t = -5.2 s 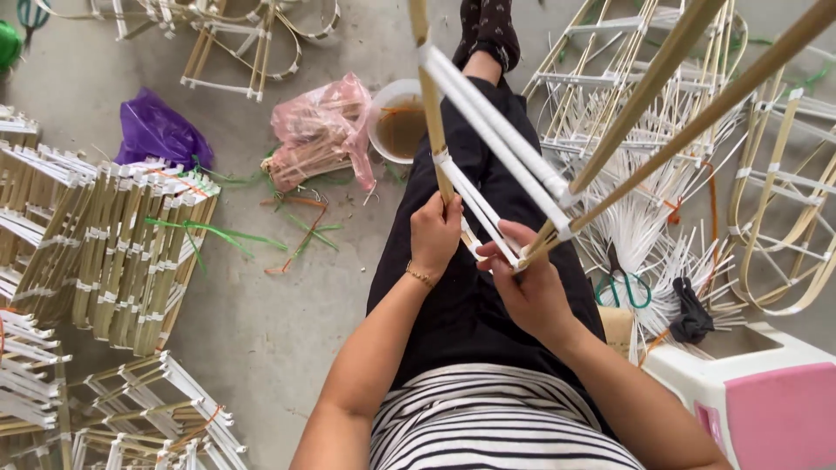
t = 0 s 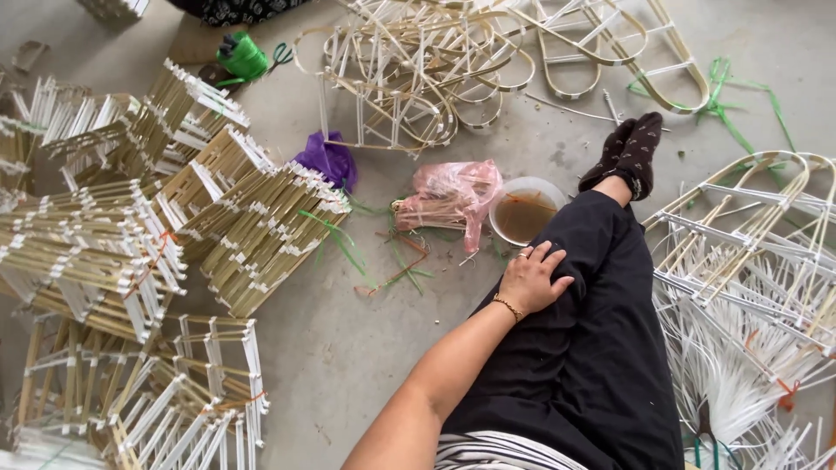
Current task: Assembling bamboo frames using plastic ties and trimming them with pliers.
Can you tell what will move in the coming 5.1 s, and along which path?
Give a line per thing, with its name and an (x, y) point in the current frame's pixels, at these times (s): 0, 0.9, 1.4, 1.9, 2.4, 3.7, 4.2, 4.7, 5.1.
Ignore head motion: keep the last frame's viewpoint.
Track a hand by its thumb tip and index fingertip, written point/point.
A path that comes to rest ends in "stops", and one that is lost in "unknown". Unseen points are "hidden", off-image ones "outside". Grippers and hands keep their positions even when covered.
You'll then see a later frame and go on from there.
U-shaped bamboo frame with white crossbars: (725, 242) (725, 242) (725, 242) (725, 242) (725, 242) (725, 242) (715, 227) (734, 217) (683, 310)
left hand: (568, 280)/(559, 250) (553, 273)/(546, 245) (549, 275)/(546, 247) (544, 279)/(542, 254) (542, 273)/(538, 249) (563, 277)/(559, 253) (564, 281)/(559, 258) (594, 266)/(597, 228) (687, 263)/(724, 240)
right hand: (834, 384)/outside (766, 381)/(815, 351) outside outside outside (758, 295)/(758, 294) (719, 307)/(731, 312) (826, 327)/outside outside

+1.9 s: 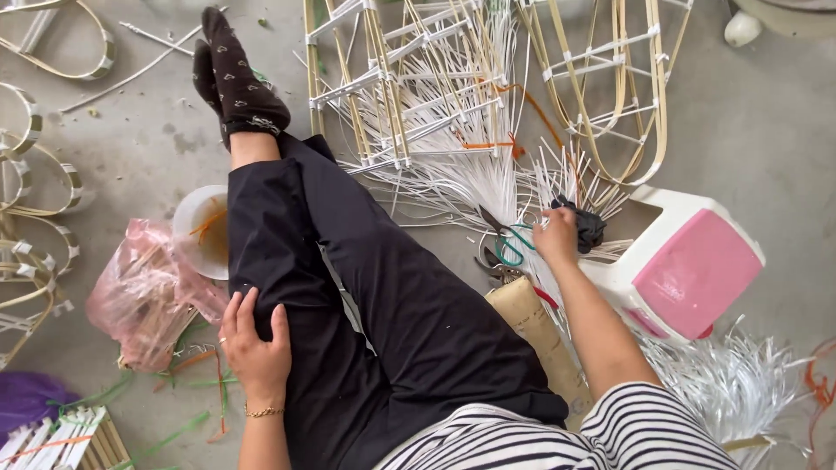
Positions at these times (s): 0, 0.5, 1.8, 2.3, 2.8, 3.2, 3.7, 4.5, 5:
U-shaped bamboo frame with white crossbars: (353, 85) (353, 85) (353, 85) (359, 76) (307, 135) (305, 385) (253, 258) (271, 278) (276, 325)
dark gray work gloves: (583, 227) (583, 229) (715, 275) (715, 275) (715, 275) (715, 275) (715, 275) (715, 275) hidden
left hand: (279, 305)/(252, 287) (275, 298)/(248, 281) (289, 289)/(262, 272) (295, 289)/(269, 274) (283, 278)/(232, 261) (285, 289)/(272, 254) (174, 299)/(194, 279) (244, 324)/(243, 308) (206, 357)/(212, 325)
right hand: (539, 224)/(547, 215) (586, 206)/(590, 222) (434, 111)/(436, 105) (431, 132)/(443, 124) (463, 148)/(475, 121) (492, 238)/(497, 196) (388, 290)/(370, 240) (383, 254)/(361, 221) (381, 180)/(330, 155)

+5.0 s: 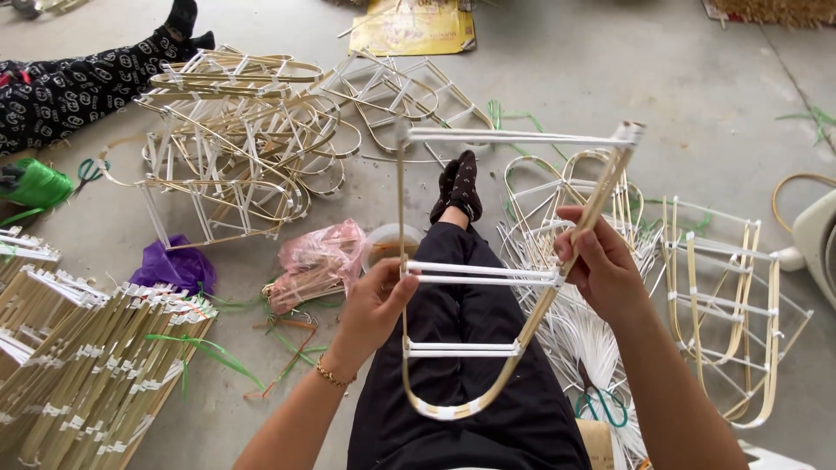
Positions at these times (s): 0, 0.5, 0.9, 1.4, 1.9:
U-shaped bamboo frame with white crossbars: (486, 274) (461, 311) (464, 311) (512, 284) (506, 296)
left hand: (414, 281)/(413, 274) (352, 201)/(368, 212) (348, 201)/(365, 199) (511, 195)/(525, 179) (557, 155)/(561, 166)
right hand: (586, 232)/(560, 214) (549, 307)/(533, 275) (550, 309)/(540, 277) (538, 233)/(522, 229) (514, 251)/(502, 234)

